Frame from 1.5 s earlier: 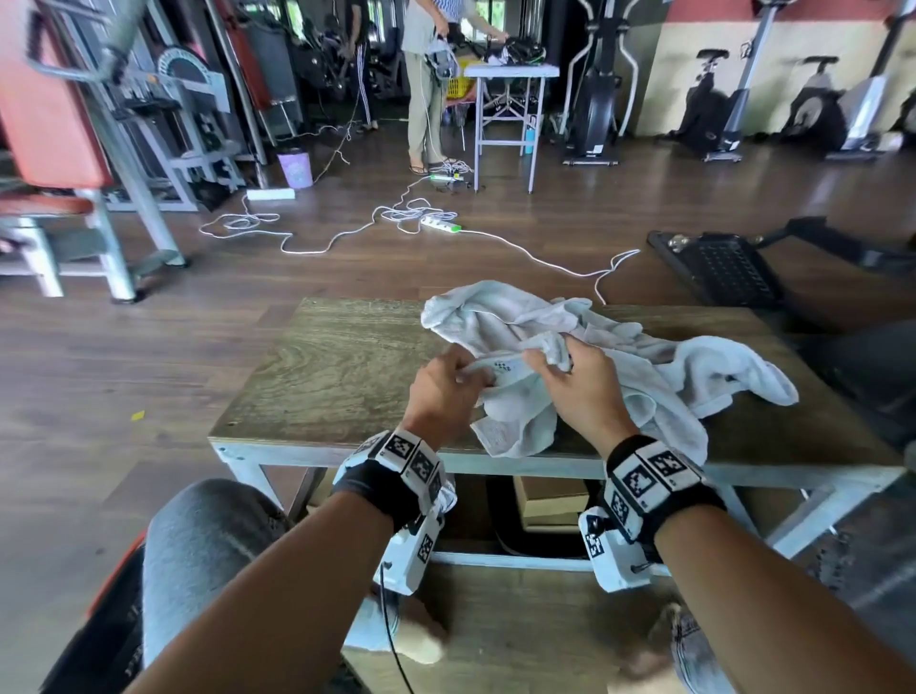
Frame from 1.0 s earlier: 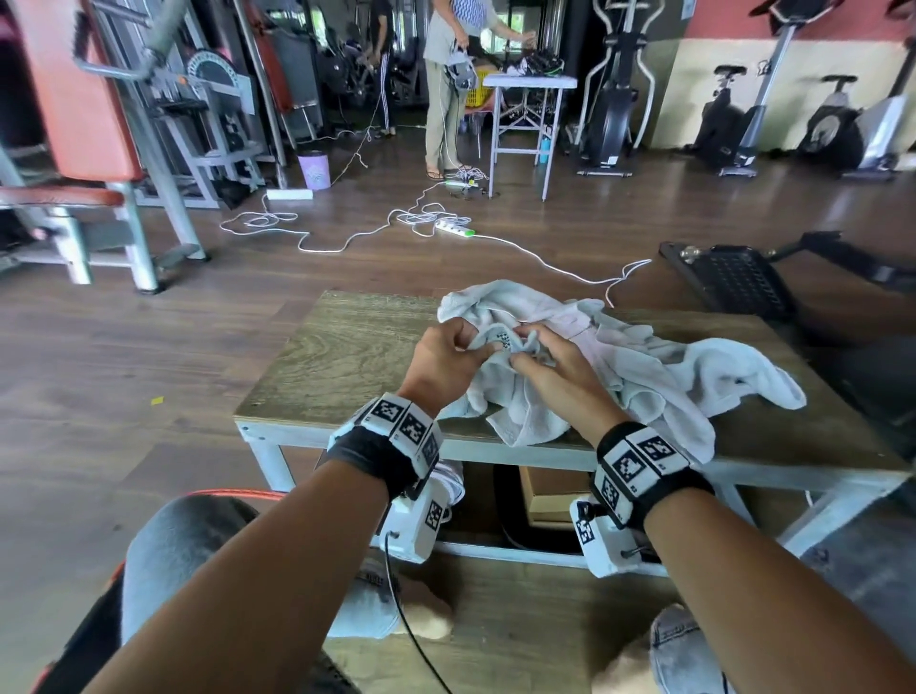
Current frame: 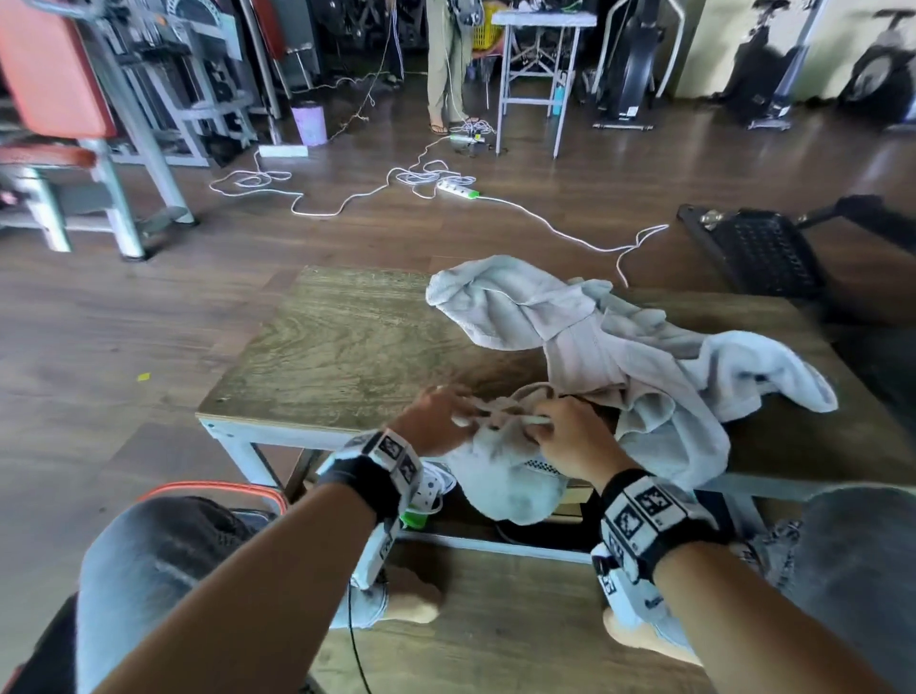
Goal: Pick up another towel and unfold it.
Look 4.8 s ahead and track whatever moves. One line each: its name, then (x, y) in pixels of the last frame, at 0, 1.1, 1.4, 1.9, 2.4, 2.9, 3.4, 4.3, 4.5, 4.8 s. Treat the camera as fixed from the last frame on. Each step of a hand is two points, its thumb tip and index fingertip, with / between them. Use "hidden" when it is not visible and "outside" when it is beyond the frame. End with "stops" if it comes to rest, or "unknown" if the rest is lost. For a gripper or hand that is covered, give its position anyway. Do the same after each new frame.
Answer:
small grey towel with checkered stripe: (504, 461) (446, 388) (435, 389) (361, 205) (372, 206) (380, 243) (388, 230) (392, 263) (396, 306) (403, 407)
left hand: (484, 430)/(481, 426) (398, 370)/(395, 372) (415, 405)/(422, 407) (333, 168)/(330, 187) (274, 158)/(273, 151) (301, 207)/(296, 215) (316, 208)/(318, 210) (273, 247)/(268, 256) (269, 288)/(255, 302) (284, 397)/(264, 417)
right hand: (532, 426)/(518, 426) (493, 363)/(490, 374) (449, 398)/(449, 404) (382, 171)/(396, 190) (445, 159)/(455, 173) (443, 206)/(453, 217) (443, 195)/(442, 197) (487, 254)/(512, 274) (501, 293)/(517, 317) (515, 379)/(517, 395)

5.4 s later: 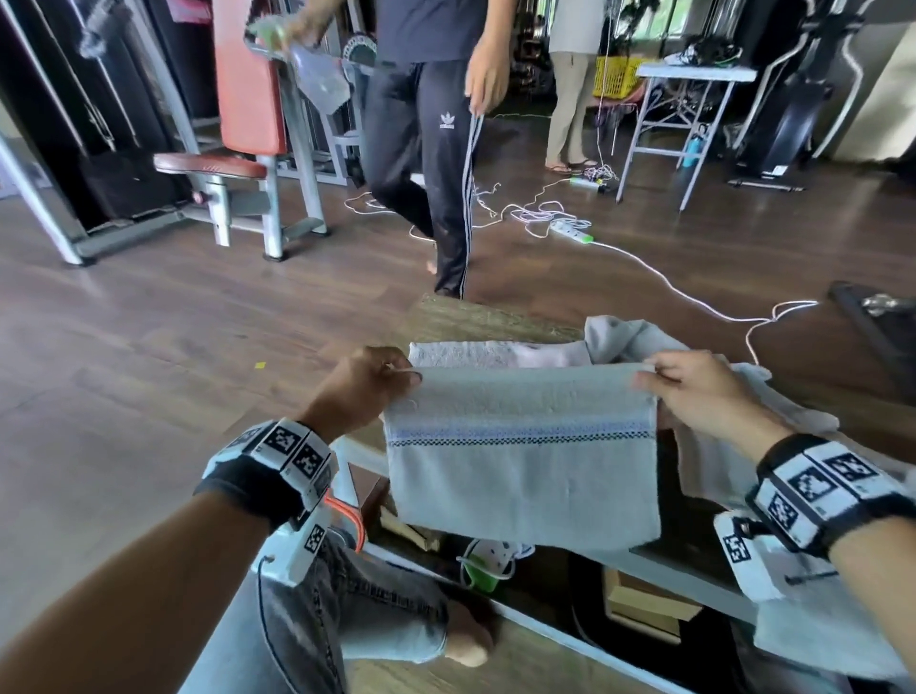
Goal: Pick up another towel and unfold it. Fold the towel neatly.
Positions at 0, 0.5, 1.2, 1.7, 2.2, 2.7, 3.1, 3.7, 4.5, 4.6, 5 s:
small grey towel with checkered stripe: (522, 451) (504, 425) (520, 393) (615, 446) (634, 526) (645, 507) (655, 516) stops
left hand: (413, 378)/(407, 384) (427, 330)/(427, 335) (450, 324)/(441, 317) (532, 307)/(516, 301) (680, 456)/(681, 436) (700, 418)/(699, 411) (732, 440)/(725, 439) (712, 411)/(701, 417) (713, 410)/(713, 408) (711, 413)/(710, 414) (711, 414)/(704, 415)
right hand: (634, 376)/(643, 387) (559, 334)/(559, 340) (614, 323)/(612, 314) (756, 362)/(752, 341) (662, 436)/(684, 406) (736, 407)/(720, 393) (743, 424)/(737, 414) (731, 425)/(722, 413) (724, 420)/(722, 409) stops

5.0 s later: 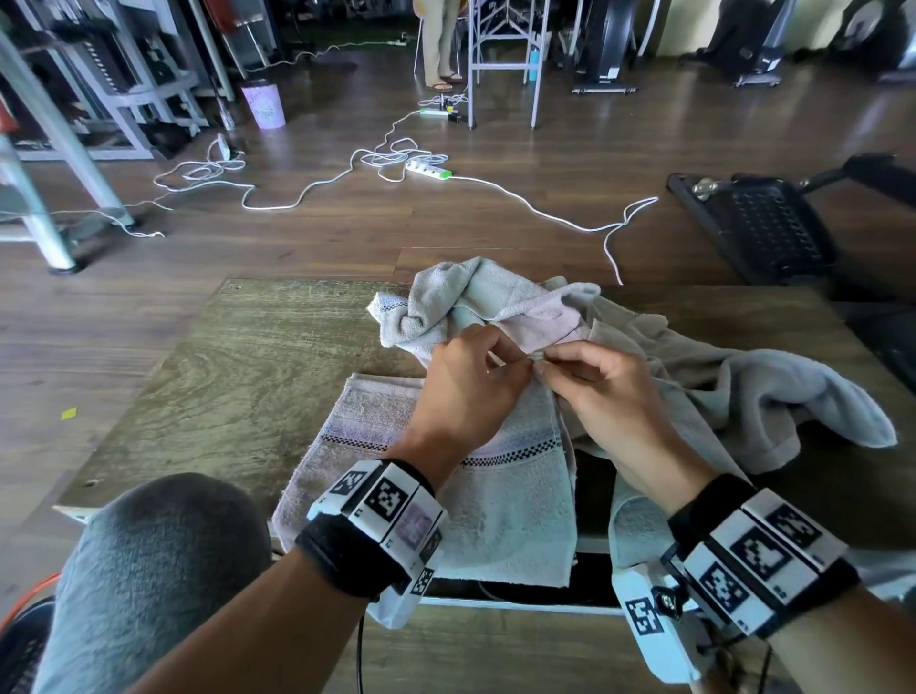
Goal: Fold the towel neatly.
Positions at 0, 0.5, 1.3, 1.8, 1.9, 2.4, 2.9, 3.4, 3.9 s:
small grey towel with checkered stripe: (490, 498) (490, 498) (484, 491) (479, 494) (482, 496) (486, 496) (479, 503) (377, 363) (376, 433)
left hand: (525, 361)/(518, 363) (529, 362)/(520, 365) (479, 402)/(472, 397) (434, 401)/(411, 405) (430, 418)/(406, 415) (370, 415)/(375, 412) (356, 453)/(343, 418) (142, 211)/(145, 212) (126, 439)/(137, 437)
right hand: (537, 366)/(537, 353) (534, 364)/(529, 354) (571, 346)/(558, 340) (589, 351)/(581, 342) (594, 353)/(586, 344) (603, 358)/(598, 349) (599, 353)/(594, 346) (591, 175)/(576, 175) (586, 384)/(574, 399)

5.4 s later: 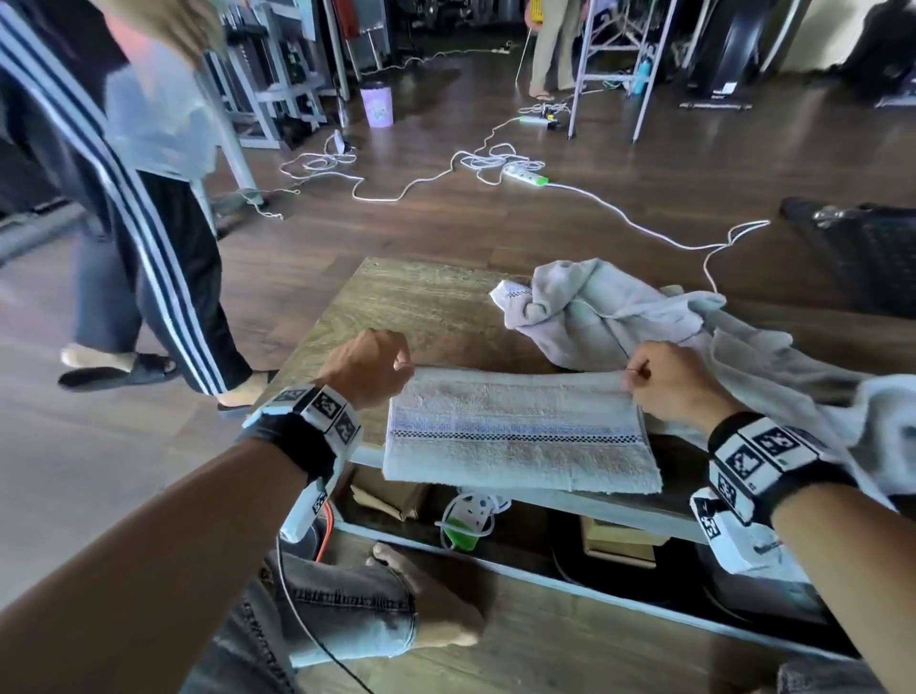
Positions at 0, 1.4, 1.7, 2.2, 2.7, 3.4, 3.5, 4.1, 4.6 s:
small grey towel with checkered stripe: (518, 426) (520, 407) (523, 428) (528, 422) (529, 423) (514, 424) (511, 425) (493, 424) (463, 423)
left hand: (411, 365)/(407, 365) (414, 412)/(409, 399) (447, 425)/(433, 437) (532, 420)/(532, 380) (527, 418)/(520, 378) (475, 410)/(457, 373) (471, 409)/(452, 374) (442, 407)/(426, 376) (444, 405)/(391, 375)
right hand: (632, 381)/(628, 387) (633, 441)/(638, 432) (616, 443)/(627, 467) (540, 418)/(543, 380) (543, 420)/(556, 377) (556, 420)/(598, 381) (555, 420)/(598, 381) (533, 413)/(574, 369) (472, 431)/(478, 386)

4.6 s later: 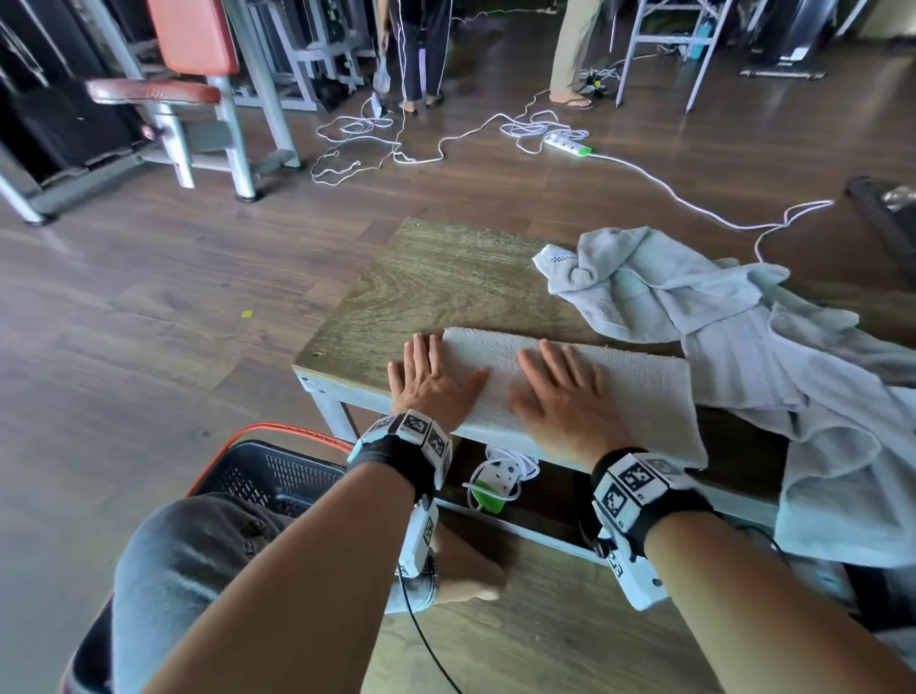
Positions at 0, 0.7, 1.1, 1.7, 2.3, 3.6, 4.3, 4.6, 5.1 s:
small grey towel with checkered stripe: (504, 384) (545, 387) (588, 391) (662, 389) (656, 392) (648, 381) (657, 387) (642, 377) (644, 390)
left hand: (486, 365)/(432, 332) (485, 370)/(421, 363) (534, 327)/(512, 293) (663, 456)/(674, 391) (686, 460)/(681, 405) (690, 431)/(688, 424) (689, 433)/(684, 394) (686, 436)/(679, 395) (638, 385)/(627, 350)
right hand: (514, 390)/(521, 348) (599, 430)/(585, 383) (631, 425)/(629, 384) (696, 420)/(709, 390) (706, 410)/(718, 399) (690, 415)/(709, 442) (705, 425)/(720, 434) (685, 413)/(679, 385) (656, 404)/(658, 366)

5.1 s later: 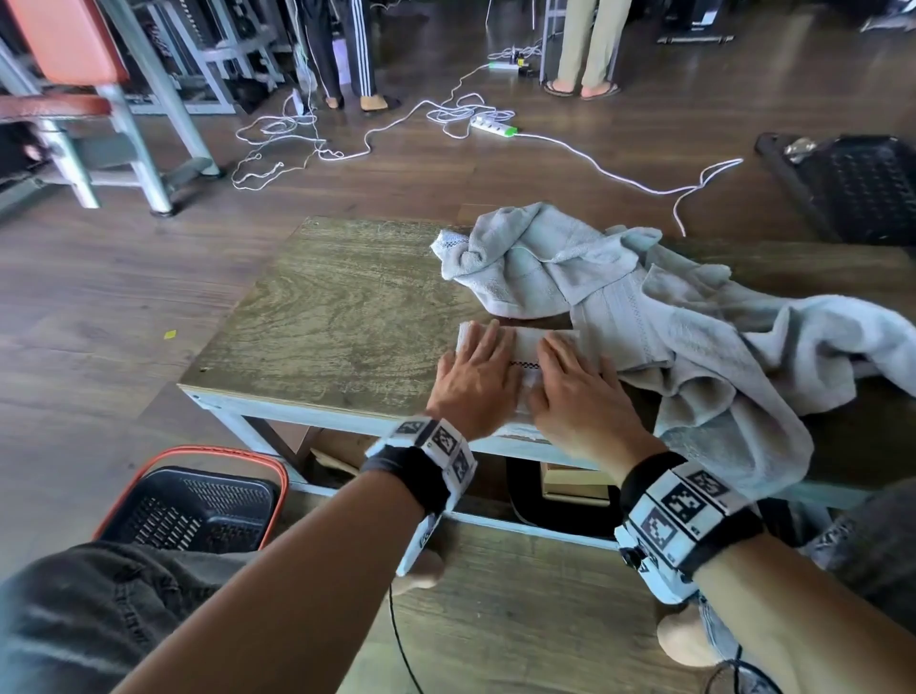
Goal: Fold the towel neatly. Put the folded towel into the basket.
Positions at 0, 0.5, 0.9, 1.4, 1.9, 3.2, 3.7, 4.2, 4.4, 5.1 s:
small grey towel with checkered stripe: (527, 365) (520, 361) (518, 371) (514, 371) (477, 370) outside (10, 625) (177, 548) (184, 550) (163, 556)
left hand: (518, 361)/(511, 328) (512, 364)/(509, 326) (501, 359)/(498, 325) (500, 365)/(451, 346) (466, 360)/(454, 333) outside outside (175, 565)/(189, 567) (186, 568)/(202, 564) (156, 571)/(159, 578)
right hand: (533, 378)/(540, 340) (523, 372)/(535, 326) (533, 376)/(546, 329) (545, 385)/(564, 339) (530, 373)/(535, 336) outside (43, 575)/(51, 553) (184, 532)/(192, 516) (193, 538)/(203, 529) (157, 540)/(171, 518)

